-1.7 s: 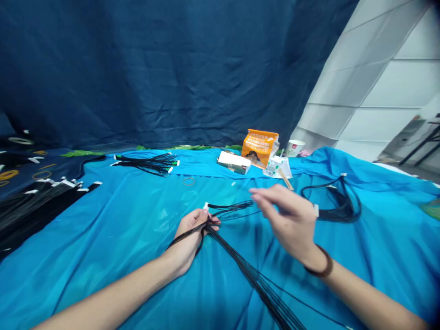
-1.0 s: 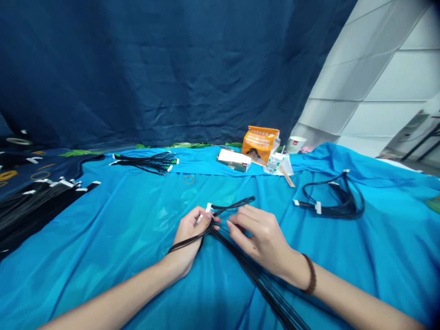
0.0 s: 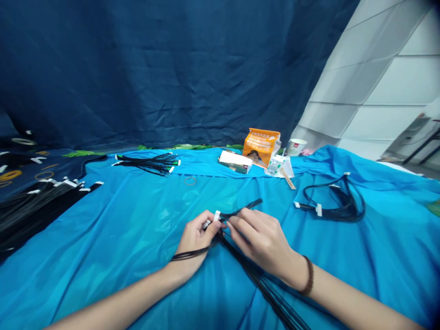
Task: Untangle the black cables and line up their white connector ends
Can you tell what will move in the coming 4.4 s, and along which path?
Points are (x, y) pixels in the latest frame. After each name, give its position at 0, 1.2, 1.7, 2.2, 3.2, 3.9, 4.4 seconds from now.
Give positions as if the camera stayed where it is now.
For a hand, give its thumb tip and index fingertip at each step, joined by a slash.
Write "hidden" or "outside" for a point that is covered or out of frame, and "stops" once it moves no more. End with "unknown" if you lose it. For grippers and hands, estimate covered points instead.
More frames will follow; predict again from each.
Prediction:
black cable bundle with white connectors: (220, 235) (208, 224) (211, 227) (213, 228) (213, 230) (209, 227) (210, 232)
left hand: (223, 220)/(221, 229) (203, 207)/(203, 210) (208, 212)/(209, 215) (209, 213)/(212, 216) (210, 215)/(213, 217) (207, 212)/(209, 215) (211, 214)/(217, 219)
right hand: (231, 228)/(232, 232) (233, 235)/(220, 231) (229, 236)/(220, 237) (226, 238)/(221, 237) (226, 236)/(219, 235) (251, 202)/(246, 202) (234, 223)/(229, 221)

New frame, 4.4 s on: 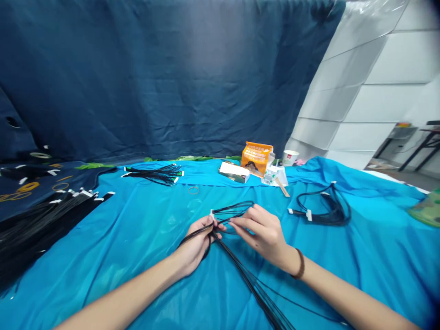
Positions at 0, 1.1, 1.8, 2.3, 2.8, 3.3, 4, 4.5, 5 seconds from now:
black cable bundle with white connectors: (214, 234) (216, 236) (217, 236) (217, 236) (216, 237) (221, 240) (218, 232) stops
left hand: (215, 218)/(220, 223) (218, 219)/(222, 226) (217, 219)/(224, 227) (218, 219)/(223, 227) (217, 219)/(223, 227) (223, 223)/(226, 232) (215, 221)/(217, 222) stops
right hand: (235, 225)/(231, 224) (233, 224)/(231, 227) (232, 224)/(229, 223) (232, 225)/(231, 225) (233, 225)/(231, 224) (232, 228)/(228, 228) (231, 246)/(223, 243) (223, 239)/(219, 239) (223, 239)/(217, 235)

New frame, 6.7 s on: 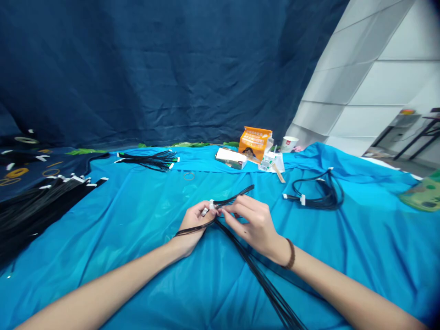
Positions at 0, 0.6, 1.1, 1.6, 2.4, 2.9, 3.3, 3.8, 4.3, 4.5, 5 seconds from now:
right hand: (226, 212)/(226, 216) (226, 212)/(225, 217) (224, 214)/(224, 219) (225, 214)/(225, 220) (225, 216)/(226, 222) (223, 217)/(224, 223) stops

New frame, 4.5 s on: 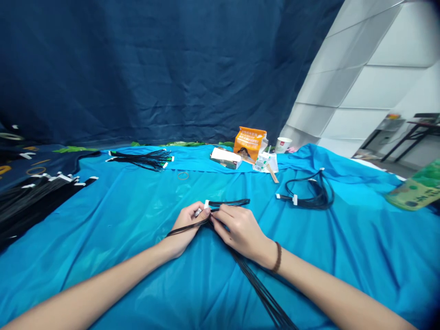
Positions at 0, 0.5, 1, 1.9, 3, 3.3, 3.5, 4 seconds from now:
black cable bundle with white connectors: (210, 222) (209, 222) (209, 222) (207, 221) (202, 217) stops
left hand: (211, 207)/(210, 216) (211, 208)/(211, 214) (211, 208)/(211, 214) (206, 204)/(209, 211) (201, 202)/(203, 205) stops
right hand: (214, 219)/(216, 224) (214, 220)/(215, 225) (215, 220)/(217, 226) (217, 218)/(219, 224) (249, 220)/(249, 223) (268, 286)/(255, 283) (298, 322)/(267, 321) (293, 325)/outside

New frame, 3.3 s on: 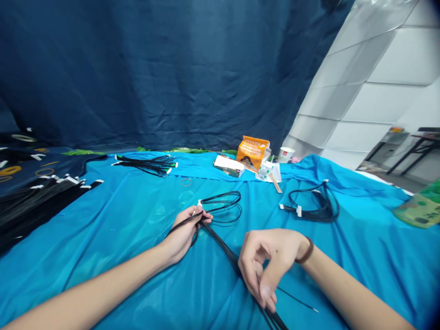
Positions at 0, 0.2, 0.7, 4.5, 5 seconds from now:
right hand: (274, 301)/(260, 298) outside outside unknown

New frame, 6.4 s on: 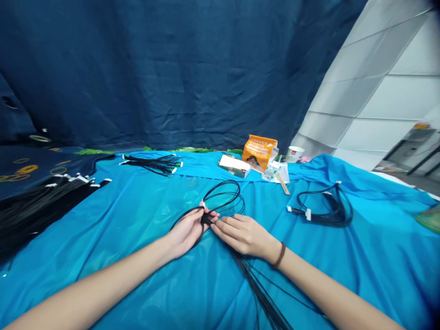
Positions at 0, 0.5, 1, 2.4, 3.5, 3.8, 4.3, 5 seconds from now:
black cable bundle with white connectors: (208, 220) (207, 223) (208, 226) (213, 229) (214, 233) (206, 223) stops
left hand: (206, 208)/(207, 211) (205, 209)/(208, 210) (209, 210)/(213, 216) (216, 216)/(214, 223) (216, 216)/(215, 223) (205, 209)/(206, 212) (202, 207)/(203, 211) (201, 208)/(203, 215)
right hand: (222, 234)/(213, 229) (243, 210)/(235, 209) (230, 216)/(221, 205) (221, 221)/(218, 222) (220, 219)/(213, 217) (234, 215)/(227, 201) (235, 207)/(232, 198) (223, 237)/(215, 232)

